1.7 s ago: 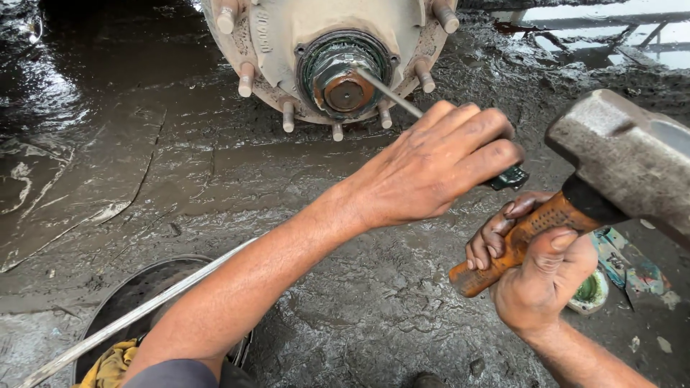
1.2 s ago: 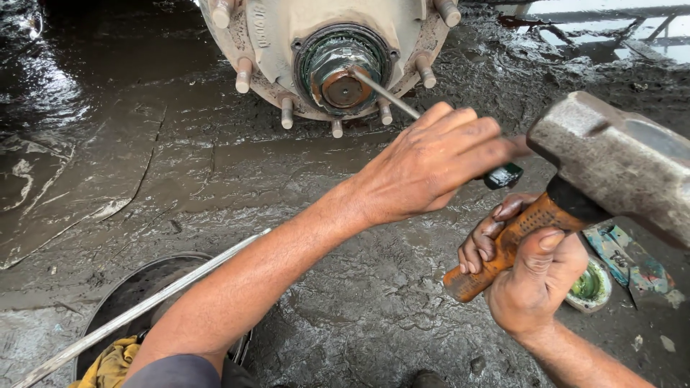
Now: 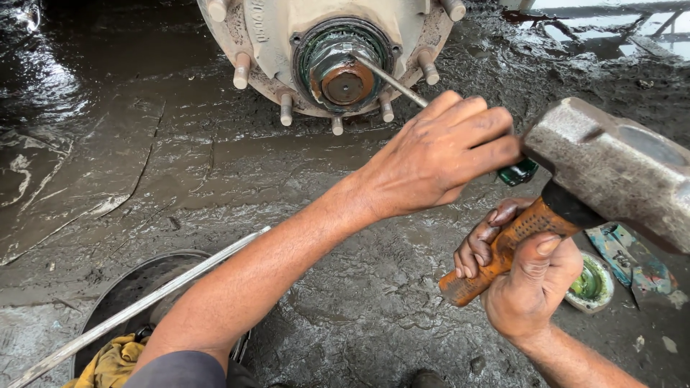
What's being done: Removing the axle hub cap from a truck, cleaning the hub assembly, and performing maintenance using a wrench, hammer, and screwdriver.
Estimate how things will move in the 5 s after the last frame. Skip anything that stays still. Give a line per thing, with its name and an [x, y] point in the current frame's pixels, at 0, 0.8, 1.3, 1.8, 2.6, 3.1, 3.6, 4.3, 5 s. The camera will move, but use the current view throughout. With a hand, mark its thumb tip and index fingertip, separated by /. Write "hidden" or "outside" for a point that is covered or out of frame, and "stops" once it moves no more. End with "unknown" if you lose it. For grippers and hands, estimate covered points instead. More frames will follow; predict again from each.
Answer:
green-handled screwdriver: [442, 116] [414, 127] [402, 136] [388, 133] [359, 147] [358, 140] [364, 141] [359, 140] [357, 141]
short sledgehammer with orange handle: [569, 203] [576, 310] [548, 334] [480, 290] [432, 302] [427, 287] [446, 299] [442, 302] [382, 278]
left hand: [489, 157]/[510, 152] [509, 146]/[458, 149] [494, 157]/[440, 166] [475, 156]/[421, 169] [428, 189]/[380, 197] [412, 189]/[387, 183] [413, 214]/[388, 197] [407, 211]/[384, 197] [403, 212]/[378, 199]
right hand: [547, 244]/[501, 218] [538, 327]/[491, 273] [503, 345]/[469, 289] [490, 358]/[460, 307] [405, 306]/[420, 298] [402, 293]/[410, 281] [409, 293]/[413, 290] [408, 291]/[417, 288] [390, 263]/[402, 267]

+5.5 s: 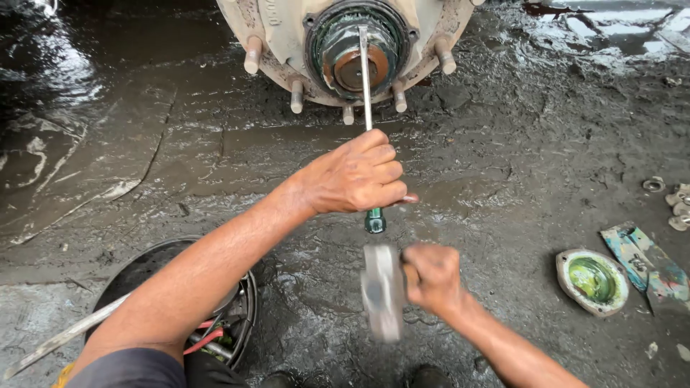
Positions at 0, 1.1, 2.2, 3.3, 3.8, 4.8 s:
green-handled screwdriver: [369, 129] [365, 124] [363, 126] [367, 129] [372, 123] [414, 143]
short sledgehammer with orange handle: [390, 287] [384, 277] [384, 274] [395, 320] [388, 268] [410, 316]
left hand: [408, 200]/[383, 188] [408, 196]/[378, 188] [405, 195]/[379, 188] [419, 191]/[383, 188] [424, 185]/[387, 180] [470, 206]/[446, 185]
right hand: [400, 262]/[410, 264] [401, 258]/[406, 262] [389, 255]/[408, 270] [382, 287]/[403, 284] [391, 266]/[397, 253] [396, 297]/[400, 283]

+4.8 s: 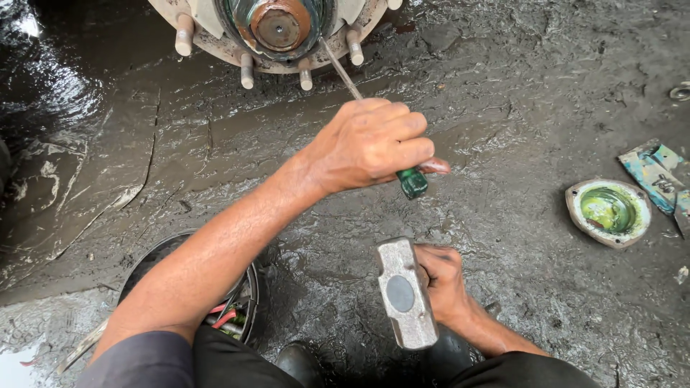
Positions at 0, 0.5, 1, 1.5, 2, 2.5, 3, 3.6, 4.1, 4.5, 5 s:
green-handled screwdriver: [369, 115] [372, 115] [364, 117] [358, 103] [360, 126] [371, 133] [371, 125] [364, 128] [362, 129] [357, 132] [351, 126]
short sledgehammer with orange handle: [408, 293] [409, 295] [430, 285] [427, 270] [444, 288] [448, 320] [450, 322] [455, 290] [485, 335] [467, 328] [439, 269]
left hand: [440, 173]/[410, 155] [448, 172]/[410, 151] [438, 159]/[393, 148] [398, 94]/[363, 115] [428, 156]/[385, 153] [449, 173]/[402, 165] [452, 165]/[407, 158] [441, 157]/[391, 156] [440, 158]/[391, 157] [429, 148]/[380, 154] [419, 131]/[370, 143]
right hand: [392, 276]/[394, 261] [390, 278]/[392, 261] [401, 266]/[402, 257] [406, 260]/[408, 257] [404, 288]/[416, 282] [405, 292]/[408, 281] [417, 275]/[411, 273] [420, 279]/[421, 278] [425, 334]/[446, 302] [414, 343]/[427, 297] [423, 288]/[431, 235]

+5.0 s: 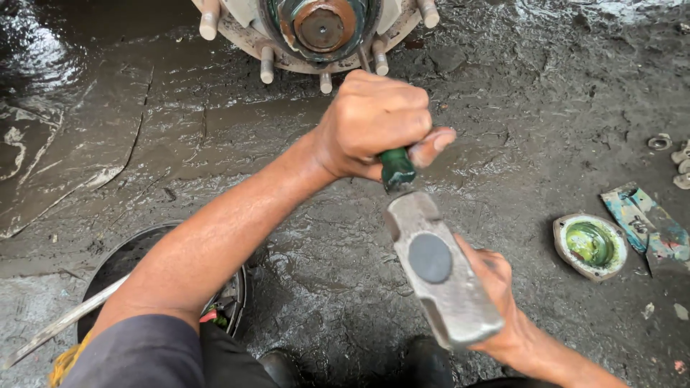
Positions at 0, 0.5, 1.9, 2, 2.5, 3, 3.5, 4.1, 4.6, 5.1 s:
green-handled screwdriver: [381, 119] [379, 121] [352, 113] [351, 114] [357, 117] [369, 119] [370, 118] [365, 124] [358, 120] [368, 130]
short sledgehammer with orange handle: [442, 269] [451, 328] [412, 299] [411, 299] [387, 341] [381, 324] [388, 261] [395, 353] [386, 381] [387, 321]
left hand: [448, 131]/[397, 138] [444, 139]/[398, 147] [377, 114]/[356, 133] [377, 110]/[355, 132] [384, 106]/[357, 131] [396, 115]/[367, 138] [400, 112]/[369, 137] [397, 123]/[366, 145] [381, 115]/[360, 139] [395, 137]/[370, 153]
right hand: [424, 288]/[437, 236] [436, 302]/[449, 282] [412, 315]/[423, 285] [412, 313]/[424, 285] [428, 370]/[427, 297] [424, 367]/[422, 321] [424, 292]/[427, 252] [432, 327]/[432, 301] [422, 384]/[419, 323] [406, 353]/[417, 285]

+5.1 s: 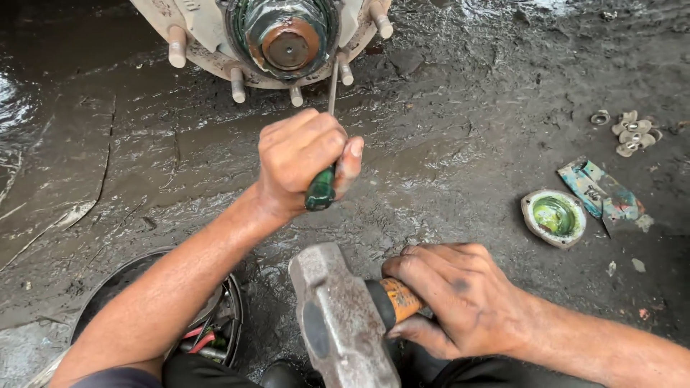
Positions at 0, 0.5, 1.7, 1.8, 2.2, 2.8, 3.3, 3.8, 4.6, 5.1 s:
short sledgehammer with orange handle: [367, 310] [369, 297] [386, 379] [364, 355] [353, 331] [343, 310] [347, 303] [352, 296] [358, 293] [364, 290]
left hand: [355, 135]/[333, 153] [347, 120]/[322, 143] [353, 120]/[328, 144] [354, 119]/[327, 142] [349, 119]/[324, 144] [353, 141]/[332, 161] [345, 133]/[327, 152] [344, 130]/[324, 153] [352, 145]/[331, 164] [350, 135]/[330, 157]
right hand: [387, 338]/[391, 272] [389, 321]/[395, 262] [395, 344]/[398, 319] [397, 341]/[405, 327] [388, 337]/[388, 305] [373, 339]/[380, 272] [373, 332]/[383, 272] [375, 322]/[385, 265] [381, 323]/[390, 259] [382, 317]/[392, 256]

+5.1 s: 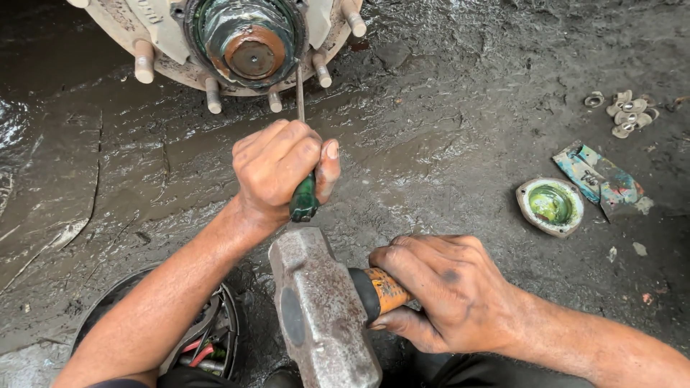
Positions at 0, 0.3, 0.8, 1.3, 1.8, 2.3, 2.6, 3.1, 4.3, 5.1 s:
green-handled screwdriver: [302, 141] [299, 141] [297, 151] [260, 168] [204, 176] [238, 162] [258, 162] [269, 161] [272, 142] [218, 192]
short sledgehammer with orange handle: [349, 302] [358, 311] [425, 221] [427, 197] [435, 194] [420, 187] [417, 188] [417, 199] [412, 245] [423, 252]
left hand: [329, 136]/[309, 160] [328, 135]/[305, 160] [332, 154]/[313, 171] [302, 194]/[282, 183] [219, 208]/[234, 208] [253, 191]/[264, 193] [279, 197]/[282, 197] [290, 189]/[289, 194] [292, 165]/[285, 171] [240, 208]/[226, 206]
right hand: [369, 329]/[379, 263] [376, 336]/[384, 267] [433, 267]/[411, 228] [423, 237]/[421, 218] [436, 231]/[445, 222] [425, 221]/[438, 240] [421, 219]/[441, 238] [423, 227]/[448, 245] [420, 259]/[428, 254] [432, 271]/[423, 247]

